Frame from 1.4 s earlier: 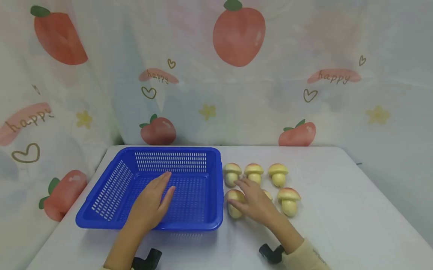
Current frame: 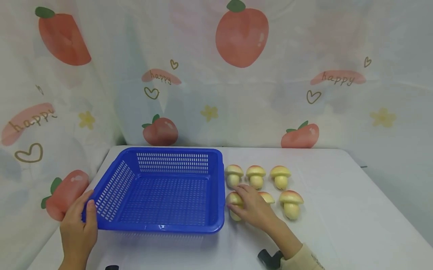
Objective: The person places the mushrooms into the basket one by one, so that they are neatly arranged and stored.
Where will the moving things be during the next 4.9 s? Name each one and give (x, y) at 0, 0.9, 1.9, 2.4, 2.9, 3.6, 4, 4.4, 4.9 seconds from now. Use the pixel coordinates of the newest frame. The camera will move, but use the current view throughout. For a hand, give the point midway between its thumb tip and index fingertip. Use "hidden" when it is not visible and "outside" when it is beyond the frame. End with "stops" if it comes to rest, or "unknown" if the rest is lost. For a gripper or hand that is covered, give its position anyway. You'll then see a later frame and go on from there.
yellow toy mushroom with red-tinted cap: (235, 205) (235, 205) (233, 206) (232, 207) (233, 210) (241, 203) (244, 200) (243, 196) (241, 193)
left hand: (100, 194) (95, 201) (94, 203) stops
right hand: (239, 196) (237, 197) (233, 200) (233, 201) (233, 204) (241, 195) (244, 191) (244, 186) (241, 184)

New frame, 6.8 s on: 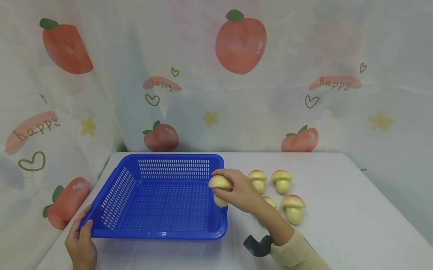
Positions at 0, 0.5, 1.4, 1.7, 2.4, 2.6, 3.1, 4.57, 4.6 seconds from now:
yellow toy mushroom with red-tinted cap: (221, 190) (215, 187) (208, 176) (200, 174) (191, 172) (189, 172) (184, 171) (165, 181) (164, 181)
right hand: (220, 182) (215, 179) (208, 168) (200, 167) (191, 165) (189, 165) (184, 164) (166, 175) (166, 175)

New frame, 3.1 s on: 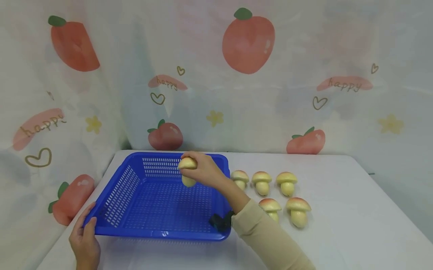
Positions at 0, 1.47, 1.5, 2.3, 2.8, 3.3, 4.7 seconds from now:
yellow toy mushroom with red-tinted cap: (188, 171) (168, 180) (168, 180) (165, 181) (160, 182) (156, 183) (148, 183)
right hand: (188, 164) (170, 174) (169, 175) (168, 175) (164, 175) (160, 176) (156, 175)

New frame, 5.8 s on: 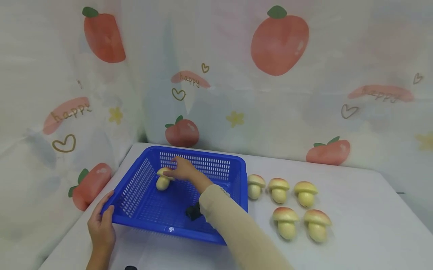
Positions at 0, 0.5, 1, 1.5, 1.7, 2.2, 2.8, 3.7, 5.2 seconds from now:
right hand: (177, 166) (190, 171) (202, 173) (215, 170) (221, 171) (243, 179) (266, 187) (286, 207) (286, 216)

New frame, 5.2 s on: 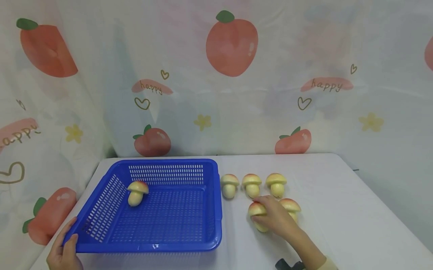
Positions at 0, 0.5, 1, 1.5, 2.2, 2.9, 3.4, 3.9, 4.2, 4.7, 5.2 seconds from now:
yellow toy mushroom with red-tinted cap: (259, 217) (258, 216) (259, 217) (259, 217) (259, 216) (258, 214) (259, 210) (257, 204) (254, 199) (249, 194) (244, 187)
right hand: (260, 208) (258, 208) (259, 208) (259, 209) (259, 208) (259, 205) (259, 201) (257, 194) (254, 190) (249, 185) (244, 178)

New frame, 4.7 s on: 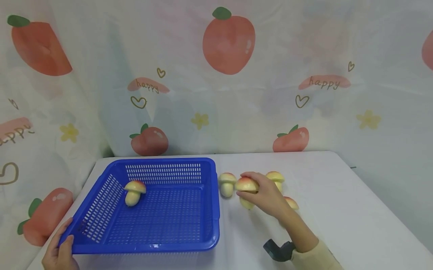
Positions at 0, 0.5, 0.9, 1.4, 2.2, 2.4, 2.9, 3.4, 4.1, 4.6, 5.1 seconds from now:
yellow toy mushroom with red-tinted cap: (247, 193) (242, 186) (236, 183) (229, 181) (214, 180) (213, 178) (206, 175) (198, 175) (185, 175) (180, 176) (172, 178)
right hand: (247, 184) (242, 177) (237, 173) (229, 171) (215, 172) (213, 170) (206, 167) (199, 166) (186, 167) (180, 168) (173, 172)

